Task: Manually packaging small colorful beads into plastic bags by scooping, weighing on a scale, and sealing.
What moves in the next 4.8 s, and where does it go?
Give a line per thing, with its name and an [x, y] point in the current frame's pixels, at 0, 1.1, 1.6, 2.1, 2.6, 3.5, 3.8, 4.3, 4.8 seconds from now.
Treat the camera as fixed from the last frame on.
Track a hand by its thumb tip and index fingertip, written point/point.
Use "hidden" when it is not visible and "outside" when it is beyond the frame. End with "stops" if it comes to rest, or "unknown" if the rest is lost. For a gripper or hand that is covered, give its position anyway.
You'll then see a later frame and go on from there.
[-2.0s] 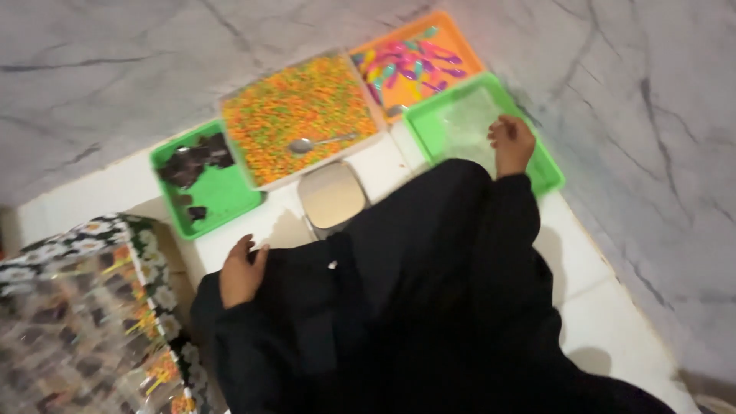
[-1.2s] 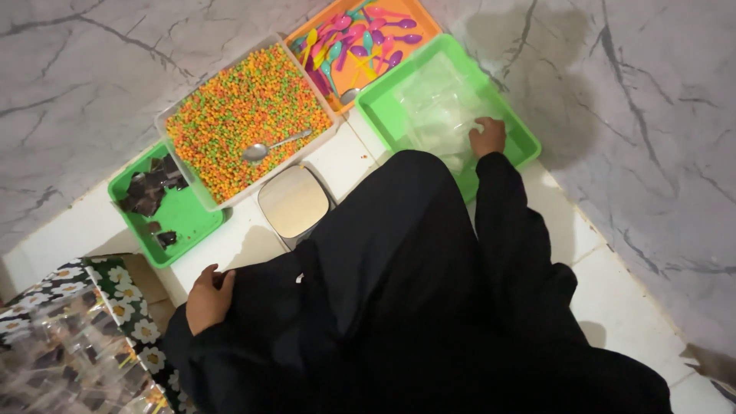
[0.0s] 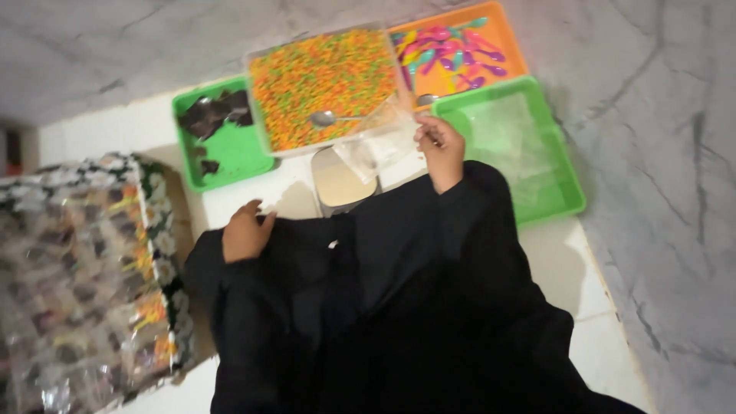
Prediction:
clear zip bag: [379, 140] [301, 185] [312, 177] [290, 173] [286, 154] [293, 155] [291, 150] [291, 156] [292, 175]
teal plastic spoon: hidden hidden hidden hidden [405, 75] [405, 75] [395, 83] [371, 101] [309, 169]
left hand: [273, 215]/[258, 204] [323, 199]/[281, 158] [337, 204]/[292, 155] [318, 179]/[284, 143] [311, 166]/[275, 132] [321, 167]/[279, 133] [315, 166]/[279, 133] [314, 165]/[282, 138] [320, 186]/[288, 152]
right hand: [419, 136]/[419, 121] [301, 186]/[304, 188] [328, 171]/[331, 172] [389, 138]/[386, 132] [414, 95]/[416, 93] [412, 98]/[420, 99] [416, 74]/[418, 73] [405, 113]/[397, 106] [327, 166]/[319, 159]

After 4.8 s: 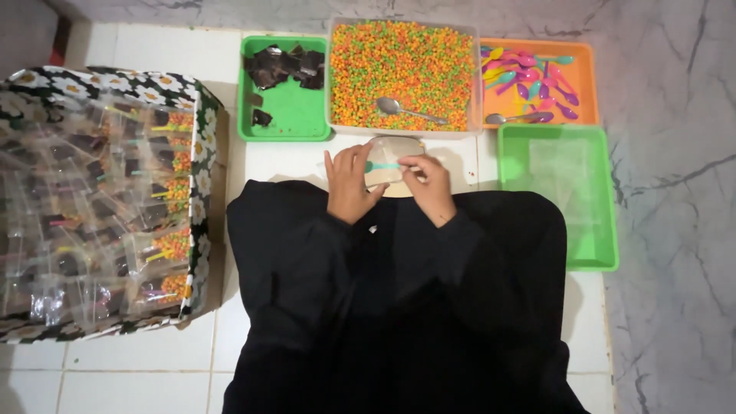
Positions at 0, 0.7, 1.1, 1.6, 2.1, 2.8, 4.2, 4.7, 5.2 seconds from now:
clear zip bag: [366, 168] [371, 175] [350, 160] [343, 118] [336, 109] [339, 114] [350, 105] [350, 96] [322, 80]
teal plastic spoon: [382, 167] [374, 182] [347, 158] hidden hidden hidden [306, 128] [307, 117] hidden
metal scooping spoon: [406, 112] [406, 112] [406, 112] [414, 113] [413, 121] [404, 99] [404, 97] [387, 76] [417, 101]
left hand: [387, 188]/[372, 145] [389, 195]/[378, 154] [369, 170]/[356, 138] [362, 129]/[338, 101] [354, 119]/[324, 95] [354, 124]/[328, 100] [364, 121]/[349, 88] [368, 110]/[347, 70] [342, 90]/[310, 65]
right hand: [404, 172]/[399, 162] [379, 182]/[375, 175] [426, 162]/[425, 158] [458, 129]/[456, 127] [445, 129]/[449, 125] [431, 85]/[432, 90] [446, 78]/[440, 86] [419, 55]/[413, 61] [441, 103]/[439, 100]

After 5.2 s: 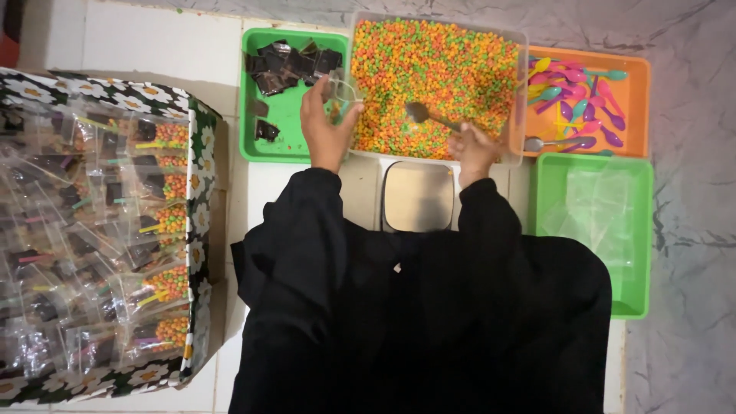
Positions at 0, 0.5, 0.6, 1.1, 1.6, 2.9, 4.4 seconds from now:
clear zip bag: [339, 95] [349, 101] [350, 103] [365, 114] [369, 115] [363, 108] [334, 96]
metal scooping spoon: [437, 117] [417, 134] [418, 128] [431, 106] [418, 103] [436, 102] [413, 136]
left hand: [360, 108]/[326, 78] [369, 114]/[337, 86] [370, 115]/[337, 88] [380, 134]/[363, 94] [389, 135]/[364, 94] [378, 129]/[359, 90] [357, 107]/[317, 81]
right hand: [466, 127]/[463, 121] [442, 132]/[441, 133] [450, 128]/[448, 132] [480, 101]/[476, 104] [457, 100]/[455, 97] [485, 102]/[479, 107] [436, 140]/[434, 134]

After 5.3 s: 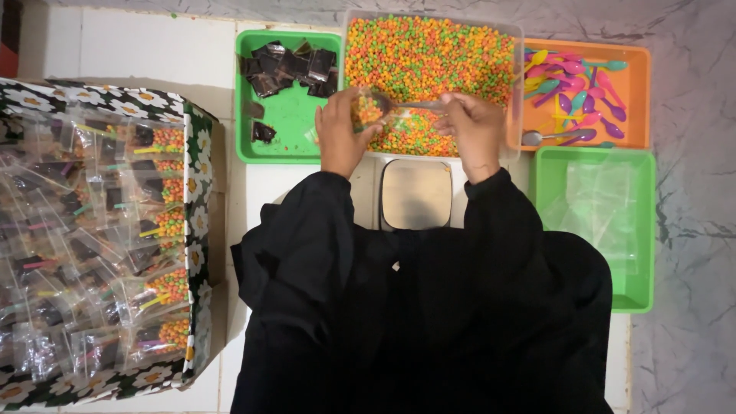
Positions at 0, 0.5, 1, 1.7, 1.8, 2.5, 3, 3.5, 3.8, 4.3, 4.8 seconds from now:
clear zip bag: [362, 112] [324, 95] [324, 103] [354, 110] [354, 108] [347, 105] [348, 112] [354, 114] [350, 118] [386, 180] [427, 181]
metal scooping spoon: [405, 103] [425, 109] [410, 128] [402, 107] [403, 106] [428, 119] [428, 116] [419, 101] [424, 132] [423, 122] [423, 122]
left hand: [384, 131]/[360, 90] [342, 101]/[300, 84] [348, 110]/[308, 83] [372, 131]/[345, 88] [372, 128]/[344, 88] [358, 113]/[334, 81] [366, 123]/[333, 86] [374, 127]/[342, 93] [373, 128]/[329, 101] [387, 185]/[380, 151] [384, 214]/[373, 189]
right hand: [448, 99]/[446, 97] [458, 118]/[459, 117] [431, 130]/[433, 130] [446, 115]/[443, 111] [447, 114]/[443, 110] [465, 132]/[461, 133] [472, 132]/[468, 132] [472, 118]/[468, 115] [465, 138]/[462, 139] [406, 181]/[416, 154] [463, 169]/[465, 168]

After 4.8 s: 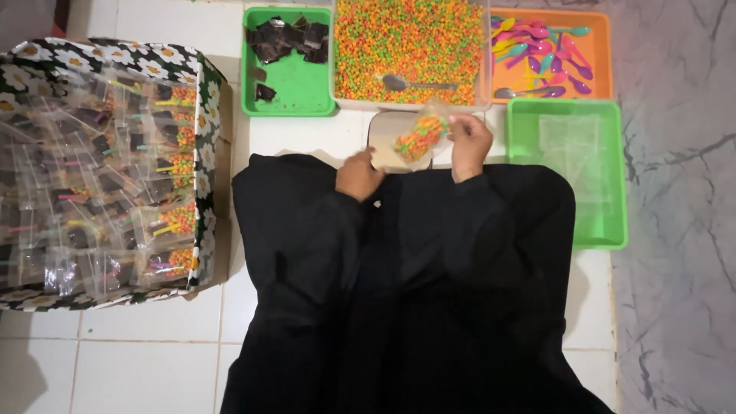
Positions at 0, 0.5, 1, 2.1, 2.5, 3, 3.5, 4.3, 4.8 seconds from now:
clear zip bag: [421, 136] [409, 136] [400, 132] [402, 134] [401, 133] [405, 135] [306, 121] [276, 104] [265, 110]
left hand: [384, 170]/[373, 149] [406, 206]/[393, 201] [396, 200]/[390, 200] [340, 134]/[331, 116] [307, 125]/[297, 117] [308, 132]/[300, 123] [320, 138]/[275, 96] [289, 101]/[255, 102] [294, 99]/[243, 107]
right hand: [452, 119]/[453, 118] [443, 132]/[441, 140] [428, 135]/[439, 139] [431, 148]/[431, 140] [430, 140]/[432, 137] [432, 133]/[435, 129] [316, 123]/[313, 114] [328, 74]/[332, 70] [328, 79]/[327, 74]

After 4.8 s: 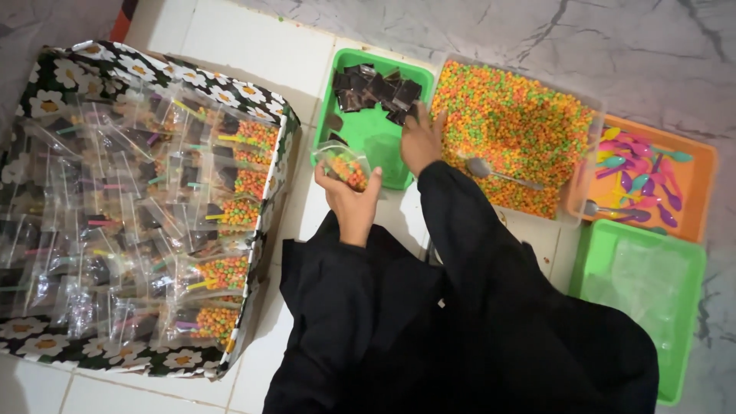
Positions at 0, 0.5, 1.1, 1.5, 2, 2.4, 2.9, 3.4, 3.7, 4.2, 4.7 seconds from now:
clear zip bag: [344, 168] [348, 166] [352, 163] [352, 162] [344, 163] [376, 166] [434, 227] [465, 278] [475, 310] [477, 374] [492, 375]
dark chocolate sachet: hidden hidden [392, 91] [381, 106] [390, 149] [435, 154] [481, 207] [473, 276] [482, 316] [480, 358] [503, 370]
clump of dark sachets: [398, 95] [398, 95] [382, 85] [376, 108] [387, 174] [381, 171] [373, 167] stops
left hand: [381, 170]/[323, 160] [380, 174]/[330, 157] [385, 171]/[333, 153] [384, 166]/[333, 149] [378, 165]/[314, 148] [402, 180]/[367, 149] [457, 251]/[436, 208] [493, 302]/[473, 262] [502, 330]/[485, 294] [496, 352]/[496, 315] [507, 352]/[508, 342]
right hand: [407, 135]/[407, 128] [406, 141]/[407, 130] [408, 120]/[396, 75] [395, 111]/[391, 98] [390, 152]/[385, 130] [436, 152]/[441, 139] [487, 204]/[496, 201] [489, 276]/[487, 265] [495, 322]/[501, 313] [515, 376]/[512, 369] [525, 380]/[533, 383]

